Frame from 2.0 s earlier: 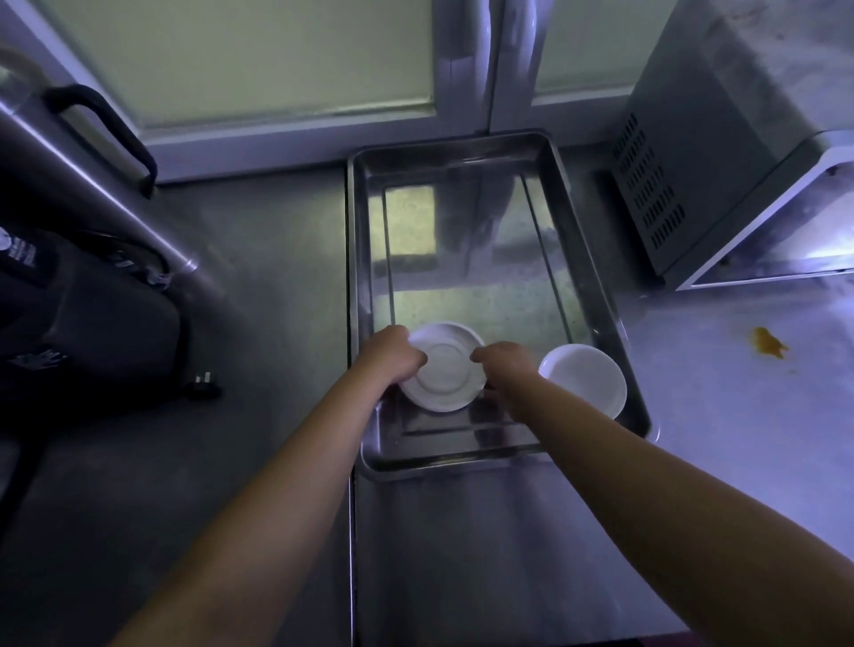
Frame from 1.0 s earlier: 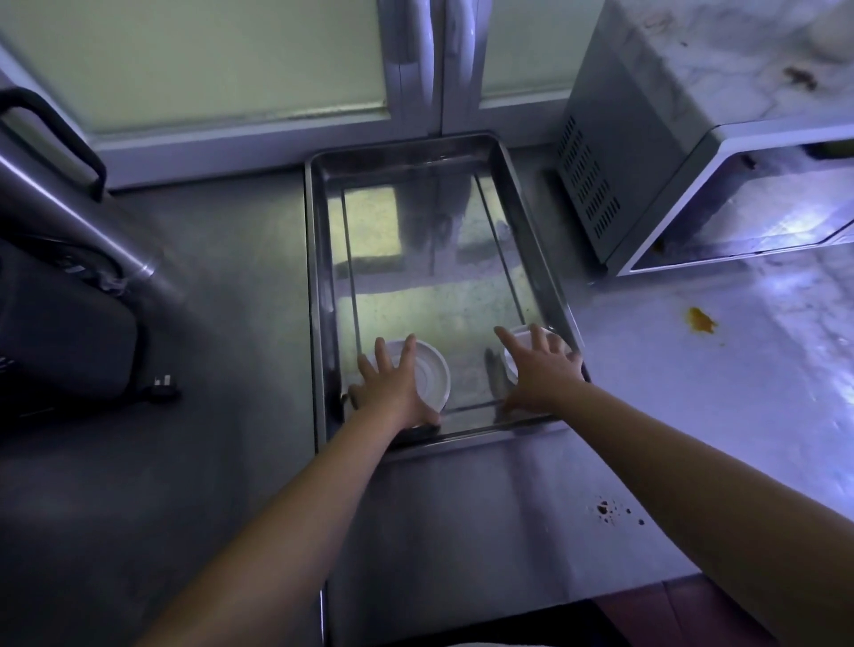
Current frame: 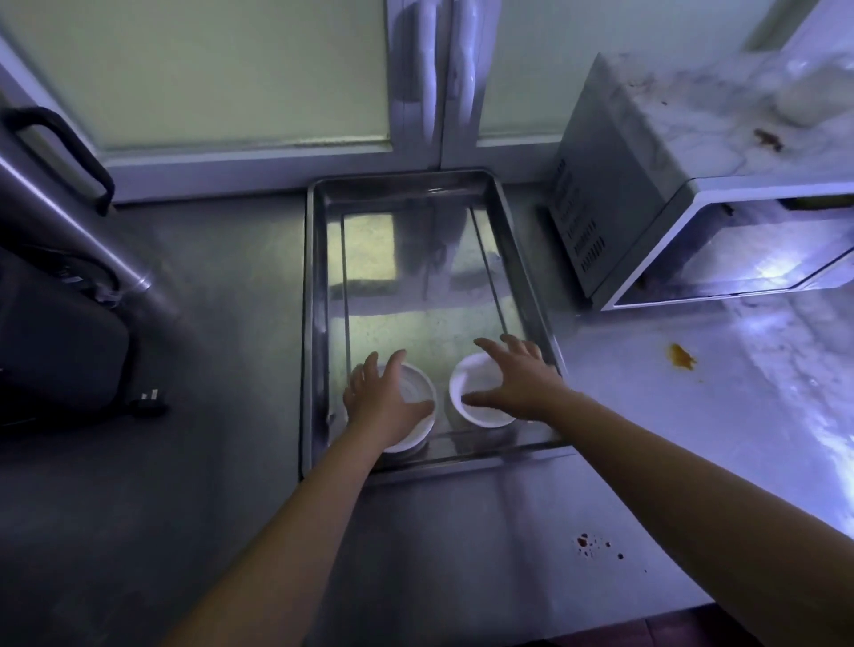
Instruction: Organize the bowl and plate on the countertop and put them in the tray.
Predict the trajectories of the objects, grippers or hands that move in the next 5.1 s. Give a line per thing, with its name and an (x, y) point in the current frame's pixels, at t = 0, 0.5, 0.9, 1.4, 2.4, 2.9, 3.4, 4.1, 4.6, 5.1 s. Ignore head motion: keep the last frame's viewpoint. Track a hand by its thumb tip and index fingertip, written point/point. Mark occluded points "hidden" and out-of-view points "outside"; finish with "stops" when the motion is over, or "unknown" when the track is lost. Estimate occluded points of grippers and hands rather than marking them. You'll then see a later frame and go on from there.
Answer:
small white plate: (400, 407) (380, 402) stops
small white bowl: (483, 391) (582, 374) (582, 374) (582, 374) (582, 374) hidden hidden hidden hidden hidden
small white bowl: (814, 93) (814, 93) (814, 93) (810, 81) (521, 417) (484, 390) stops
left hand: (435, 401)/(400, 350) (669, 255)/(695, 242) outside (799, 99)/(783, 80) (489, 442)/(488, 407) (456, 406)/(465, 390) (467, 399)/(446, 369) outside outside outside
right hand: (464, 401)/(476, 338) (820, 226)/(805, 214) outside outside (569, 410)/(556, 404) (512, 388)/(509, 371) (533, 397)/(528, 358) outside outside outside

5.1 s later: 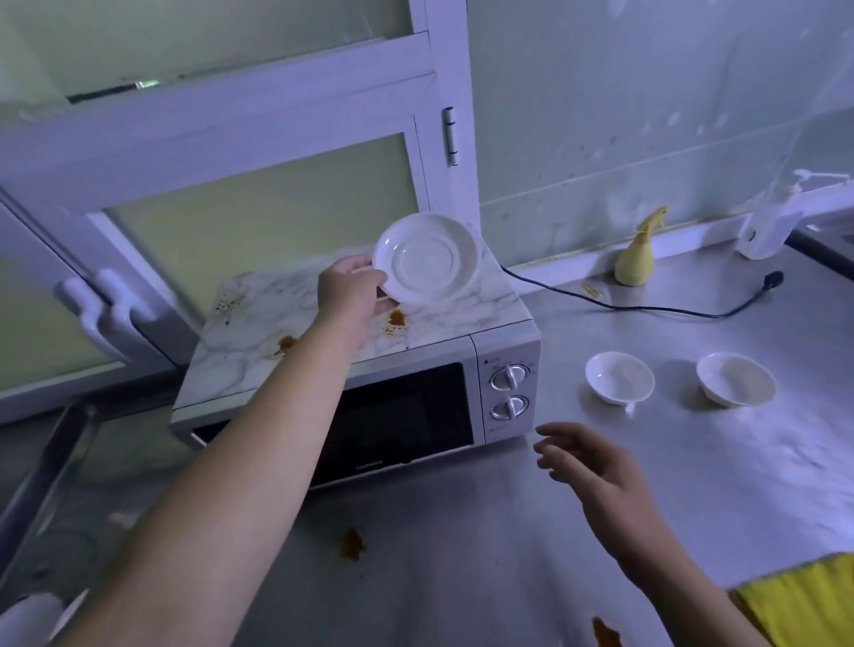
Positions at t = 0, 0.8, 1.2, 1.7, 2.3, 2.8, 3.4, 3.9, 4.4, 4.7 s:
small white plate: (426, 259) outside outside outside outside outside outside stops
left hand: (383, 281)/(381, 263) outside outside outside outside outside outside outside outside outside
right hand: (544, 453)/(535, 438) outside outside outside (23, 604)/(36, 587) outside outside outside outside outside

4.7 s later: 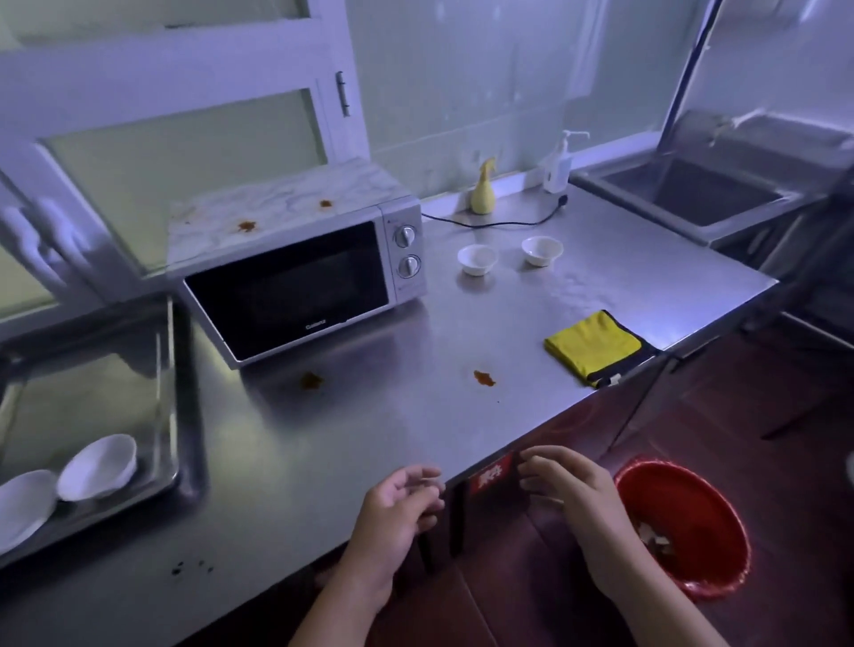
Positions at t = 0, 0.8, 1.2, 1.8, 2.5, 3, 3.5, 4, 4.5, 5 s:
small white bowl: (542, 251) (542, 251) (542, 251) (538, 253) (538, 253) (537, 259) (451, 378) (310, 508) (83, 465) (66, 476)
small white bowl: (478, 259) (478, 259) (478, 259) (478, 259) (482, 255) (483, 280) (394, 430) outside outside outside
left hand: (434, 493)/(442, 479) (504, 310)/(508, 304) (517, 288)/(519, 283) (486, 278)/(482, 279) (473, 261)/(470, 263) (475, 287)/(465, 290) (385, 459)/(369, 446) outside outside outside
right hand: (532, 465)/(520, 460) (579, 290)/(578, 285) (556, 262)/(562, 238) (537, 261)/(528, 242) (535, 263)/(527, 243) (527, 269)/(526, 247) (442, 406)/(424, 361) (301, 560)/(279, 481) (70, 508)/(76, 435) (60, 511)/(59, 453)

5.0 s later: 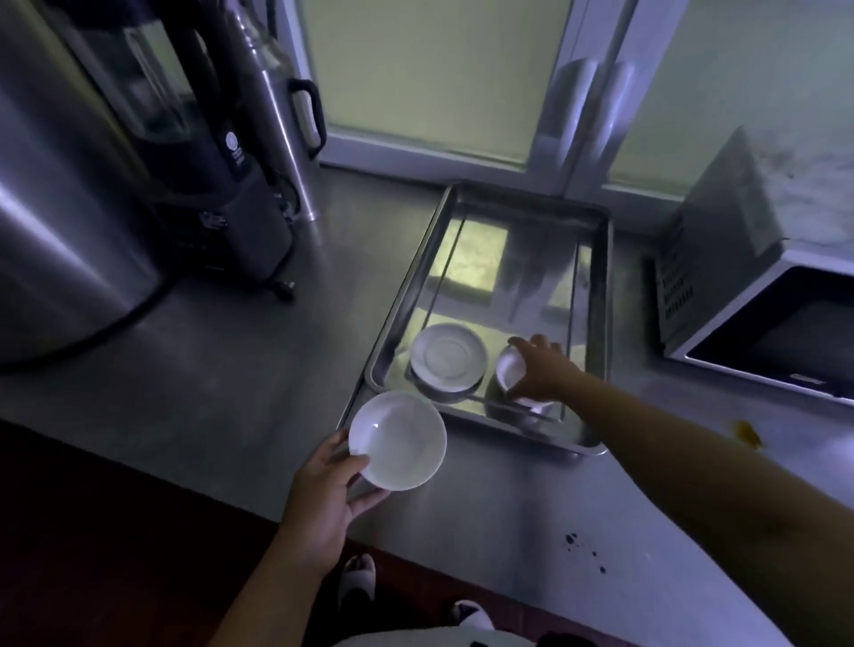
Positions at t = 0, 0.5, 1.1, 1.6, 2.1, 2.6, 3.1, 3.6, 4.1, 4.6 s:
small white bowl: (520, 374) (541, 369) hidden hidden hidden hidden hidden hidden hidden hidden
small white bowl: (398, 440) (484, 365) (541, 375) (542, 369) (606, 391) (618, 409) (582, 381) (539, 370) (528, 367) (528, 367)
left hand: (368, 461)/(367, 434) (451, 363)/(458, 336) (558, 402)/(553, 338) (559, 396)/(553, 342) (600, 441)/(622, 345) (660, 450)/(625, 356) (606, 418)/(602, 337) (544, 407)/(563, 350) (645, 457)/(655, 438) outside
right hand: (503, 400)/(510, 339) (585, 424)/(589, 408) (642, 503)/(640, 485) (655, 476)/(661, 456) (638, 419)/(620, 374) (622, 458)/(639, 371) (635, 438)/(652, 401) (673, 526)/(672, 517) outside/(730, 639) outside

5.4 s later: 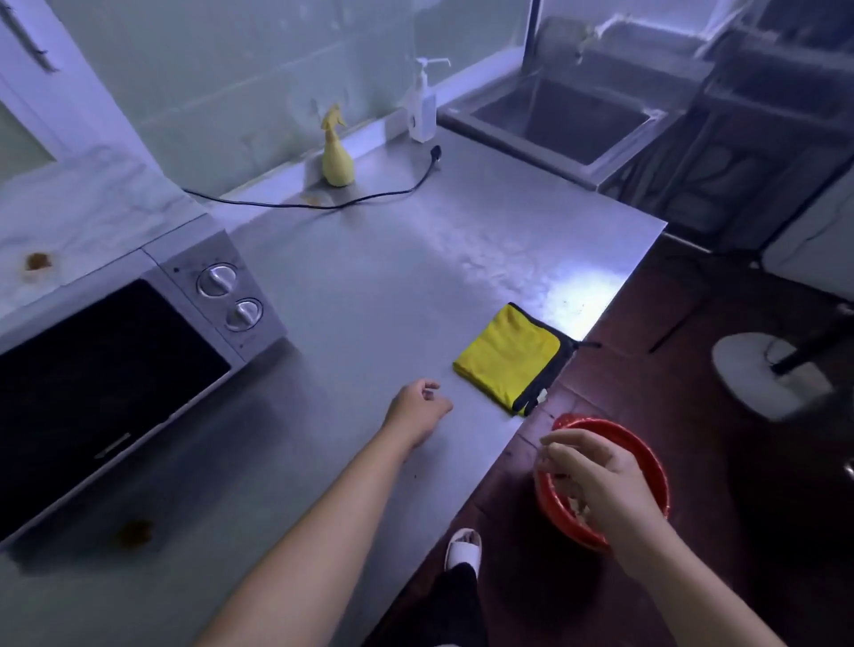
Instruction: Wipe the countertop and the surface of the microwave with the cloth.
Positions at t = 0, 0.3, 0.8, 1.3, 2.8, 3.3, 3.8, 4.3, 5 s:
yellow cloth with black trim: (514, 358) (518, 361) (539, 352) (521, 365) (421, 500) (372, 462) (249, 409) (366, 516) (193, 483)
left hand: (448, 403)/(437, 388) (485, 360)/(469, 353) (586, 365)/(571, 352) (490, 506)/(486, 497) outside outside outside outside outside
right hand: (549, 453)/(539, 447) (558, 387)/(551, 374) (554, 303)/(519, 336) (520, 347)/(511, 364) (376, 561)/(360, 503) (307, 497)/(315, 443) (203, 462)/(188, 421) (338, 591)/(309, 538) (119, 538)/(129, 480)

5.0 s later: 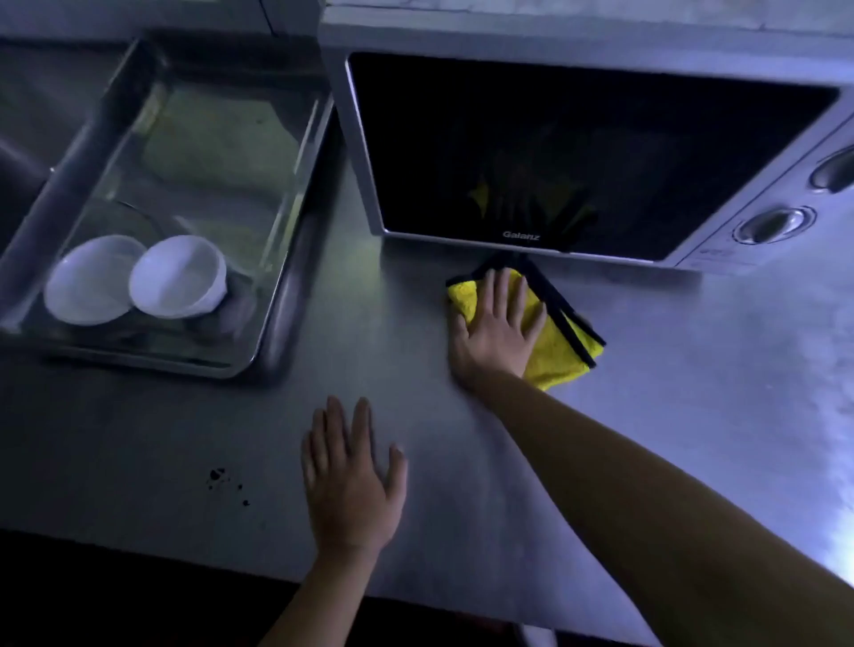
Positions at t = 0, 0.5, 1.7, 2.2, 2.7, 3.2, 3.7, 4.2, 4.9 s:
yellow cloth with black trim: (526, 324) (481, 362) (345, 539) (202, 485) (271, 587) (440, 601) outside (550, 486) (345, 342)
left hand: (388, 448)/(356, 408) (386, 455)/(361, 413) (80, 482)/(53, 450) (88, 497)/(64, 455) (64, 511)/(55, 460) (140, 533)/(162, 517) (321, 631)/(365, 538) (228, 498)/(192, 463) (237, 610)/(222, 527)
right hand: (458, 311)/(494, 272) (415, 389)/(424, 330) (251, 524)/(315, 463) (122, 529)/(145, 455) (226, 626)/(210, 558) (444, 559)/(448, 548) (491, 641)/(425, 596) (478, 489)/(490, 430) (274, 382)/(275, 330)

